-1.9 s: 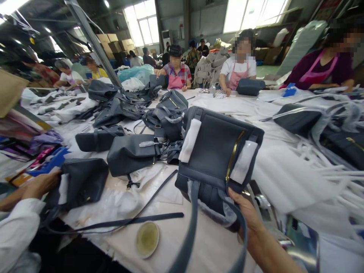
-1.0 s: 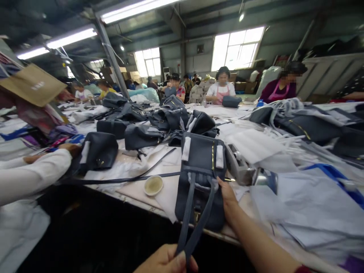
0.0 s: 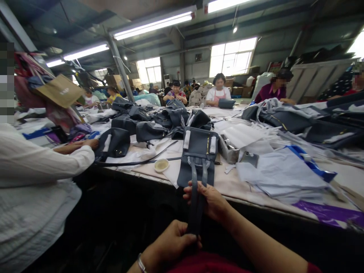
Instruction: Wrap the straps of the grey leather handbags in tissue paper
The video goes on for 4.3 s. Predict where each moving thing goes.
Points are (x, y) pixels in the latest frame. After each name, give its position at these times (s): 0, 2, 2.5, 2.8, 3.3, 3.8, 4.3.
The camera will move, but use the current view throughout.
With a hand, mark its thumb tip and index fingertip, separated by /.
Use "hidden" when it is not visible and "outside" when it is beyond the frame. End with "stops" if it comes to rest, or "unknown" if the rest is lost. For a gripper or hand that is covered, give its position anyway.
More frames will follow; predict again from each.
left hand: (198, 239)/(201, 245) (182, 160)/(184, 163) (188, 214)/(192, 222) (185, 214)/(188, 225) (181, 215)/(184, 225) (188, 216)/(189, 231) (187, 220)/(189, 231)

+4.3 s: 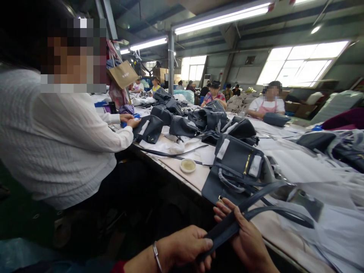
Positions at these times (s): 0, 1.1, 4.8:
white tissue paper sleeve: (173, 148) (173, 148) (182, 141)
left hand: (215, 243)/(214, 256) (199, 173)/(197, 167) (176, 133)/(175, 136)
right hand: (236, 205)/(224, 200) (236, 193)/(231, 192) unknown

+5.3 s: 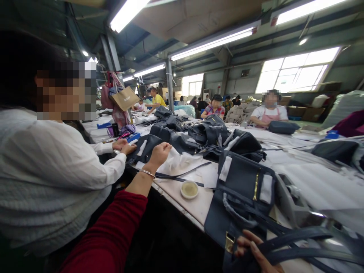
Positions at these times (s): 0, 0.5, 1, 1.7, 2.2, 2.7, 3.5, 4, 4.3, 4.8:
white tissue paper sleeve: (175, 161) (171, 170) (213, 265) (213, 268) (206, 272) (211, 265) (209, 255) (215, 264) (212, 266) outside
left hand: (171, 147)/(170, 150) (168, 156)/(167, 157) outside (199, 234)/(207, 246) (198, 201)/(201, 203) (215, 231)/(213, 234) (221, 252)/(222, 261) (228, 268)/(221, 272) (223, 264)/(221, 266) outside

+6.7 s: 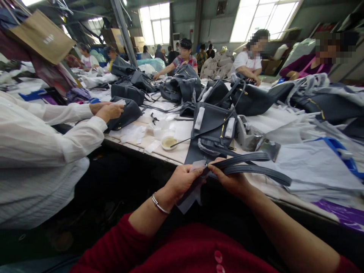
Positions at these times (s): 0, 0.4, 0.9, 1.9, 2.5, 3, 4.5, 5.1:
white tissue paper sleeve: (192, 190) (192, 189) (194, 201) (194, 195) (196, 193) (195, 190) (194, 191) (196, 198)
left hand: (204, 170)/(205, 176) (204, 173)/(202, 176) (206, 178)/(204, 171) (203, 181)/(196, 173) (203, 178)/(201, 181) (195, 170)/(197, 176) (201, 178)/(200, 182) (205, 184)/(202, 190)
right hand: (211, 165)/(209, 170) (208, 174)/(208, 177) (204, 175)/(203, 176) (206, 174)/(210, 184) (206, 174)/(210, 185) (207, 174)/(211, 183) (243, 162)/(223, 167) (231, 160)/(224, 170)

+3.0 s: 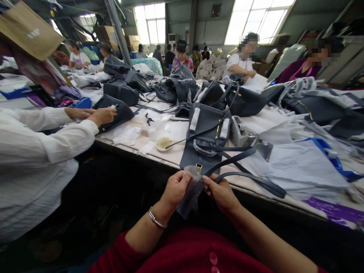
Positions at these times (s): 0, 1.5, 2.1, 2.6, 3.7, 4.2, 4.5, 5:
white tissue paper sleeve: (191, 193) (190, 194) (191, 201) (193, 201) (192, 198) (195, 204) (192, 203) (189, 198)
left hand: (190, 172)/(193, 178) (197, 180)/(196, 185) (200, 187)/(197, 192) (203, 188)/(203, 194) (199, 191)/(199, 198) (198, 198)/(199, 202) (194, 195)/(195, 191) (189, 187)/(190, 189)
right hand: (203, 176)/(207, 185) (238, 164)/(218, 169) (227, 162)/(219, 172) (205, 178)/(202, 182) (205, 183)/(204, 194) (213, 167)/(208, 167) (215, 166)/(206, 170) (208, 165)/(200, 168)

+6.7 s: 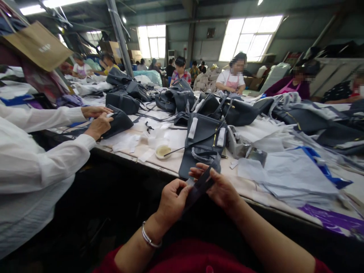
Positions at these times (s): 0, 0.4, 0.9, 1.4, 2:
white tissue paper sleeve: (191, 195) (189, 191) (191, 187) (197, 175) (196, 173)
left hand: (190, 186)/(189, 191) (189, 178)/(187, 184) (193, 171)/(191, 177) (199, 158)/(197, 162) (197, 158)/(197, 158)
right hand: (209, 167)/(199, 165) (194, 171)/(190, 171) (200, 164)/(198, 169) (209, 163)/(210, 158) (209, 163)/(208, 165)

